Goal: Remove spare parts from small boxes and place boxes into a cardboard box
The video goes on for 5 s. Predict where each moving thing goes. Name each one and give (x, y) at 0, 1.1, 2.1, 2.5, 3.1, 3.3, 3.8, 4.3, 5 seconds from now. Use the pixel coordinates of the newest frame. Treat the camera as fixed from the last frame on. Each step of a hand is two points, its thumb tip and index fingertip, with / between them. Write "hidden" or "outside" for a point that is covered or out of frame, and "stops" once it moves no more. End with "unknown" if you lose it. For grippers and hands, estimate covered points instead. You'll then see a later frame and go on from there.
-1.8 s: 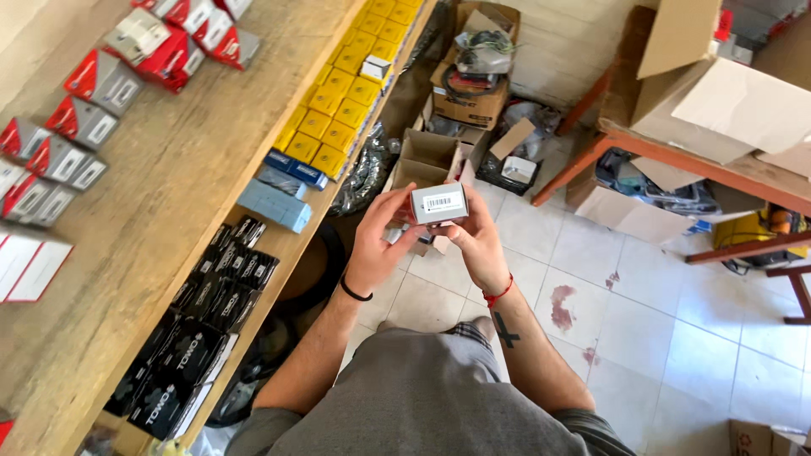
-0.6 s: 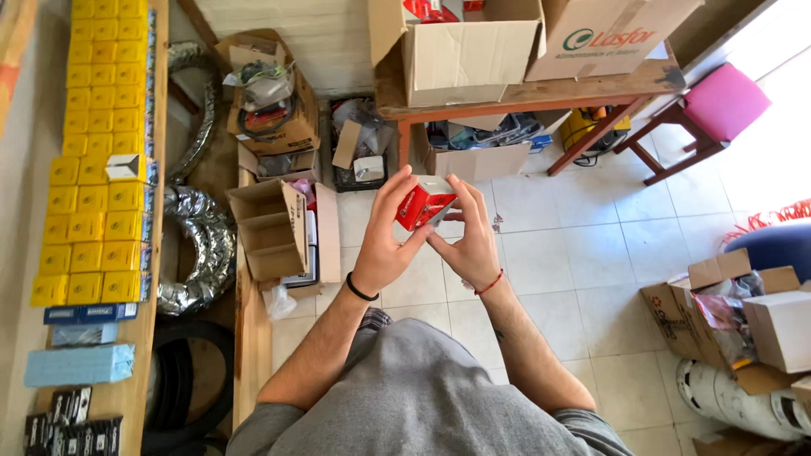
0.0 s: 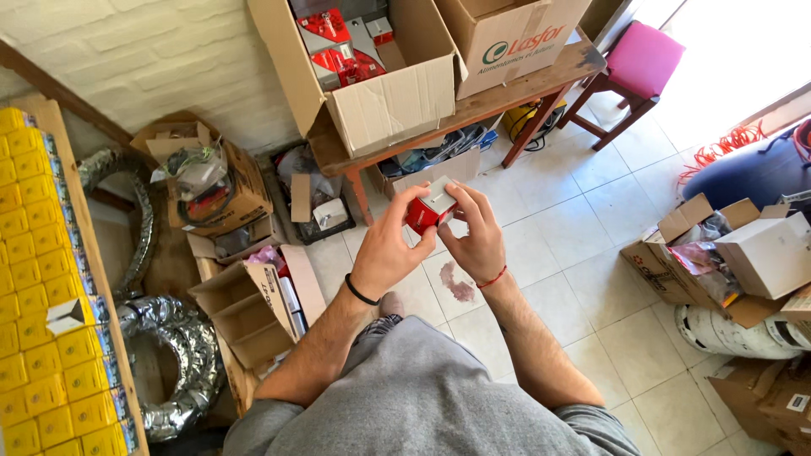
small red and grey parts box: (431, 208) (476, 102) (540, 35) outside outside outside outside outside outside
black cube-shaped spare part: hidden (479, 106) (540, 35) outside outside outside outside outside outside
left hand: (432, 233)/(428, 190) (454, 97)/(468, 103) (545, 64)/(548, 4) outside outside outside outside outside outside
right hand: (440, 217)/(448, 185) (464, 131)/(494, 89) (529, 73)/(561, 4) (529, 16)/outside outside outside outside outside outside

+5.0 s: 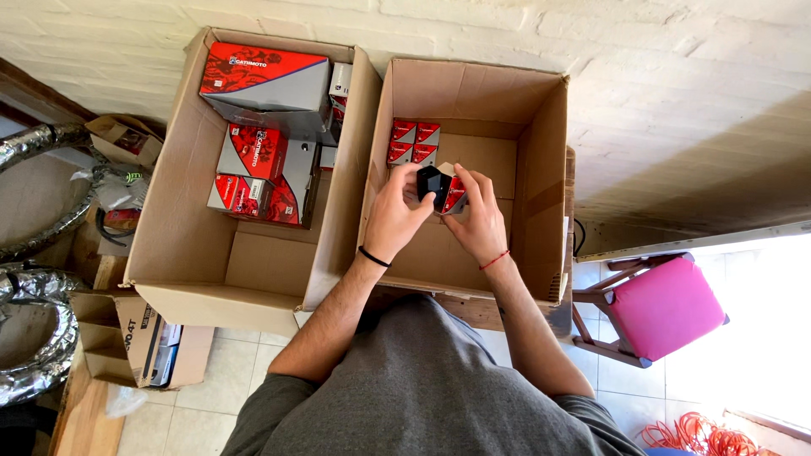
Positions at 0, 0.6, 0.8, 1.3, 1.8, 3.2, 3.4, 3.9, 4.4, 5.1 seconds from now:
small red and grey parts box: (451, 190) (444, 186) (438, 183) (440, 190) (437, 187) (449, 182) (444, 176) (451, 163) (464, 111) (403, 185)
left hand: (434, 196)/(418, 164) (437, 185)/(426, 152) (387, 163)/(389, 143) (415, 180)/(418, 173) (409, 213)/(420, 152) (445, 199)/(454, 166) (436, 195)/(424, 142) (428, 178)/(426, 143) (390, 173)/(395, 162) (373, 167)/(378, 151)
right hand: (440, 218)/(456, 167) (429, 209)/(457, 161) (425, 212)/(469, 157) (419, 227)/(461, 168) (428, 215)/(442, 177) (440, 207)/(464, 147) (432, 201)/(474, 141) (449, 182)/(451, 167) (458, 125)/(474, 118) (402, 186)/(414, 194)

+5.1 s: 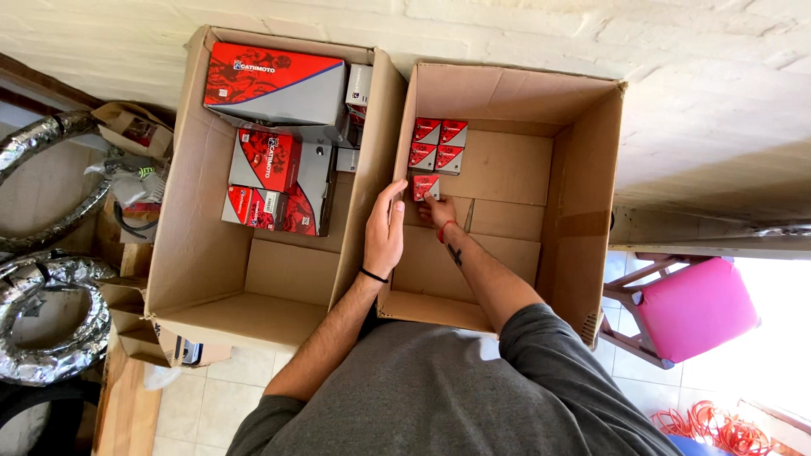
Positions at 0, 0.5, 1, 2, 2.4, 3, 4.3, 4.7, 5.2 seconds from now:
left hand: (399, 202)/(405, 182) (403, 204)/(409, 186) (402, 205)/(412, 190) (333, 356)/(345, 351) outside outside outside outside outside
right hand: (425, 189)/(437, 194) (423, 193)/(435, 186) (443, 186)/(448, 175) (391, 378)/(386, 373) (421, 373)/(424, 372) (292, 410)/(297, 406) outside outside outside

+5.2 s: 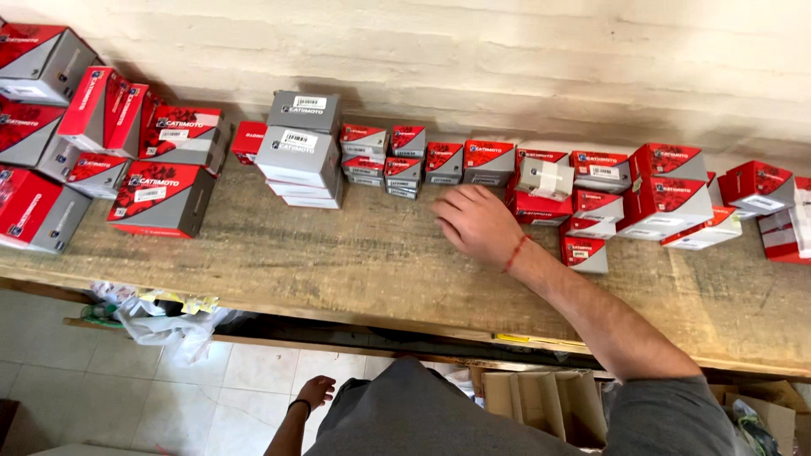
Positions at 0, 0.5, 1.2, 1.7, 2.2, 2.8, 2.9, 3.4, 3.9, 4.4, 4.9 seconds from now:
small red and grey parts box: (444, 162) (438, 165) (460, 208) (450, 335) outside outside outside outside outside outside outside
left hand: (334, 377)/(341, 380) (338, 355)/(347, 361) (340, 347)/(348, 352) (327, 371)/(327, 377) (395, 434)/(402, 438) outside outside outside outside outside outside
right hand: (437, 221)/(430, 208) (439, 190)/(440, 144) (469, 214)/(459, 185) (463, 385)/(483, 298) outside outside outside outside outside outside outside

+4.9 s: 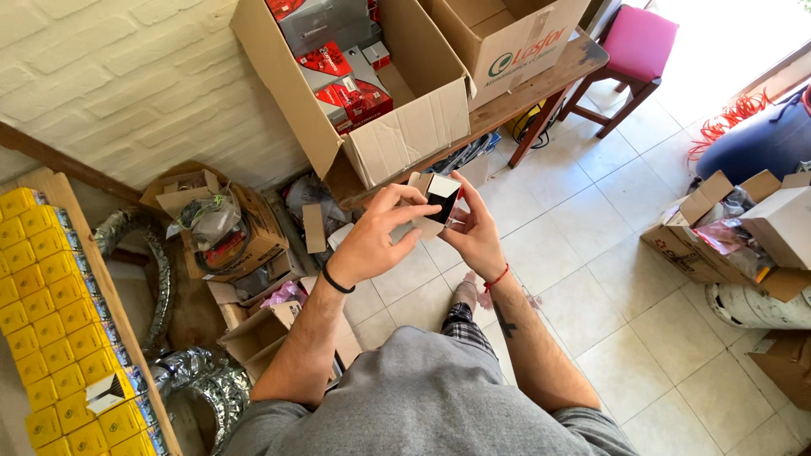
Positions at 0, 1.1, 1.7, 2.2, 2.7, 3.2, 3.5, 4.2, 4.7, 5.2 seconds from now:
small red and grey parts box: (438, 203) (567, 64) outside outside outside outside outside outside outside outside
black cube-shaped spare part: (440, 208) (543, 77) (507, 37) outside outside outside outside outside outside outside
left hand: (419, 230)/(436, 209) (539, 66)/(536, 52) (512, 41)/(505, 28) outside outside outside outside outside outside outside
right hand: (429, 228)/(455, 174) (564, 93)/(562, 45) (555, 26)/outside (515, 21)/outside outside outside outside outside outside outside

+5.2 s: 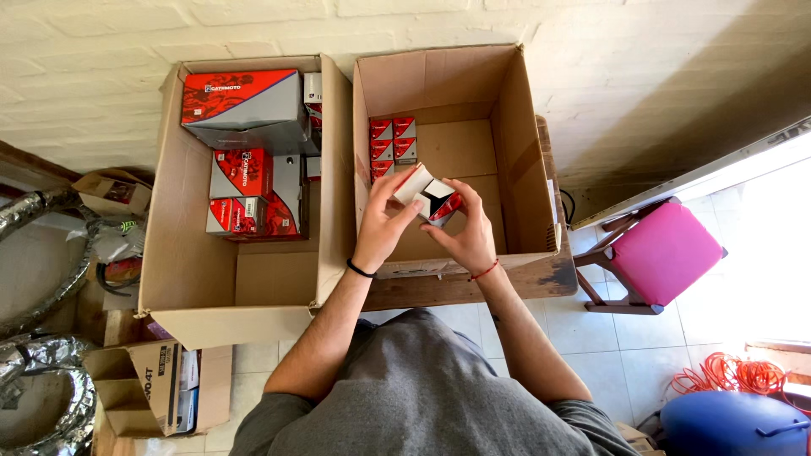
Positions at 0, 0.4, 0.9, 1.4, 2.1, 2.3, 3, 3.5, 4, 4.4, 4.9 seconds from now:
small red and grey parts box: (435, 200) (439, 198) (433, 198) (411, 183) (398, 169) (409, 163) (413, 140) (430, 102) (422, 173) (419, 176) (407, 179)
left hand: (426, 202)/(414, 167) (433, 207)/(438, 180) (418, 199)/(426, 172) (392, 182)/(398, 147) (387, 159)/(392, 134) (395, 152)/(399, 129) (409, 144)/(391, 119) (375, 184)/(376, 158) (380, 190)/(377, 164) (380, 188)/(380, 170) (380, 190)/(381, 176)
right hand: (420, 227)/(455, 181) (428, 224)/(452, 176) (420, 219)/(442, 176) (399, 199)/(412, 163) (387, 183)/(398, 149) (396, 178)/(405, 142) (434, 160)/(432, 133) (432, 111)/(440, 109) (424, 175)/(431, 181) (420, 178)/(428, 182) (405, 183)/(419, 179)

